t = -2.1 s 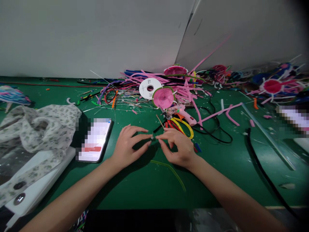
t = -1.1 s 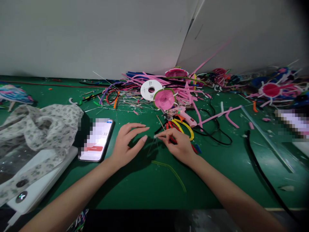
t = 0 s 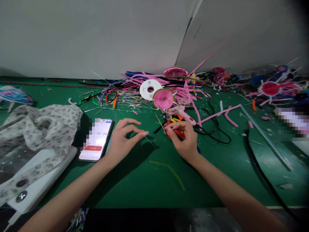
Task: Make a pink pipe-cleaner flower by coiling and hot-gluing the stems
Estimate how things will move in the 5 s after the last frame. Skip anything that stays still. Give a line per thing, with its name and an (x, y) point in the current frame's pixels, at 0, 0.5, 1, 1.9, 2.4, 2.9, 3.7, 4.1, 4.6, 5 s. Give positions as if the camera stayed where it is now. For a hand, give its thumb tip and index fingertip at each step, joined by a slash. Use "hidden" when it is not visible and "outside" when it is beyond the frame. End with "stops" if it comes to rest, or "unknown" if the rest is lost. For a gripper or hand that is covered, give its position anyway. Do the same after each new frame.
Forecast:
thin wire spoke frame: (148, 139) (150, 138) (148, 137) (154, 138) (154, 140) (153, 142) (157, 141) (155, 142) (168, 136) (163, 131)
left hand: (145, 132)/(143, 134) (155, 139)/(148, 136) (144, 140)/(144, 136) (148, 140)/(147, 142) (152, 142)/(151, 142) (150, 144)/(148, 144) (146, 148)/(144, 147) (146, 149)/(144, 149) (141, 132)/(142, 131) (148, 137)/(151, 138)
right hand: (169, 131)/(174, 129) (170, 129)/(174, 128) (155, 143)/(156, 142) (155, 144)/(154, 141) (157, 139)/(157, 137) (156, 139)/(157, 139) (163, 137)/(159, 136) (158, 143)/(155, 140) (170, 133)/(166, 132) (167, 127)/(164, 126)

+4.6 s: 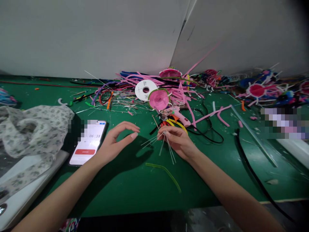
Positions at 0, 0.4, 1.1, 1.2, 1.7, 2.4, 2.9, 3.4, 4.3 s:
thin wire spoke frame: (163, 138) (158, 133) (155, 133) (152, 137) (150, 141) (147, 141) (144, 141) (145, 142) (144, 128)
left hand: (136, 134)/(138, 133) (144, 139)/(146, 139) (146, 139)/(144, 133) (144, 137)/(142, 131) (147, 141)/(148, 140) (142, 140)/(144, 138) (140, 137)/(142, 134) (143, 138)/(145, 137) (138, 142)/(138, 147)
right hand: (165, 134)/(161, 133) (163, 128)/(160, 127) (157, 133)/(157, 131) (154, 136)/(154, 134) (151, 142)/(151, 140) (170, 119)/(177, 113) (172, 118)/(182, 113) (179, 115)/(187, 112) (174, 122)/(184, 110)

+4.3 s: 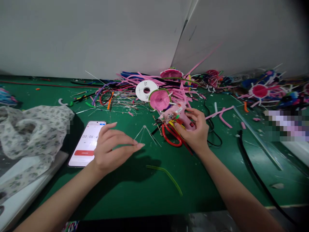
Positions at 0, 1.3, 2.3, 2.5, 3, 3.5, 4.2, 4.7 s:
thin wire spoke frame: (145, 130) (142, 135) (139, 131) stops
pink hot glue gun: (179, 114) (182, 114) (167, 119) (167, 119) (167, 119) (169, 118) (167, 119) (167, 119)
left hand: (138, 143)/(138, 149) (142, 142)/(143, 139) (137, 133)/(138, 129) (136, 133)/(137, 129) (136, 133)/(137, 129) (136, 133)/(138, 130) (135, 133)/(138, 129) (133, 134)/(139, 131)
right hand: (175, 123)/(185, 110) (179, 124)/(195, 108) (169, 128)/(177, 113) (169, 129)/(177, 114) (168, 129)/(177, 114) (169, 128)/(179, 113) (169, 128)/(177, 113) (169, 129)/(176, 114)

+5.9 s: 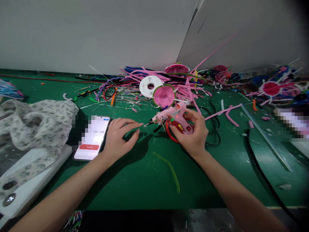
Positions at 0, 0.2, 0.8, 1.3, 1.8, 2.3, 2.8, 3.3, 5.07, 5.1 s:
pink hot glue gun: (174, 115) (177, 113) (186, 115) (189, 116) stops
left hand: (138, 130)/(142, 126) (143, 133)/(143, 125) stops
right hand: (173, 125)/(185, 109) (173, 124)/(188, 109) (178, 118)/(180, 119) (155, 135)/(155, 134) (156, 133)/(157, 135) (156, 133)/(157, 135) (157, 133)/(157, 135) (157, 134)/(157, 132) outside outside

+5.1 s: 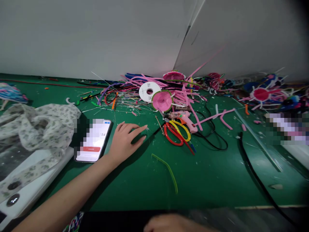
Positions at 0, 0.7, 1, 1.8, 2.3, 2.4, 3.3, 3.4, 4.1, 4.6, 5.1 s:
left hand: (143, 136)/(147, 127) (143, 134)/(145, 125) (144, 135)/(147, 134) (145, 139)/(148, 140) (145, 141)/(147, 142) (143, 140)/(147, 140) (142, 138)/(146, 138) (142, 137)/(146, 137) (144, 139)/(144, 146) (146, 141)/(146, 140) (142, 139)/(144, 141)
right hand: outside (161, 125)/(162, 116) (153, 133)/(154, 123) (153, 137)/(155, 125) (153, 142)/(156, 130) (153, 146)/(156, 132) (162, 151)/(158, 144) (163, 148)/(162, 140) (170, 131)/(167, 122) (163, 139)/(156, 130) (161, 142)/(155, 131)

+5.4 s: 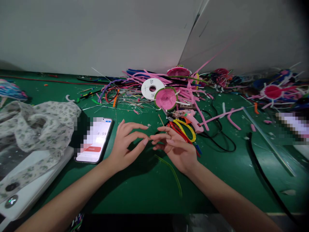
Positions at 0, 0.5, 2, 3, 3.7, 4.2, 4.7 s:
left hand: (145, 138)/(147, 141) (146, 138)/(148, 139) (148, 139)/(150, 142) (149, 141)/(150, 144) (149, 144)/(151, 147) (151, 143)/(153, 145) (151, 143)/(152, 144)
right hand: (168, 142)/(160, 130) (162, 147)/(160, 132) (174, 134)/(166, 128) (153, 143)/(159, 135) (156, 144)/(159, 137) (157, 143)/(162, 137) (155, 143)/(164, 141)

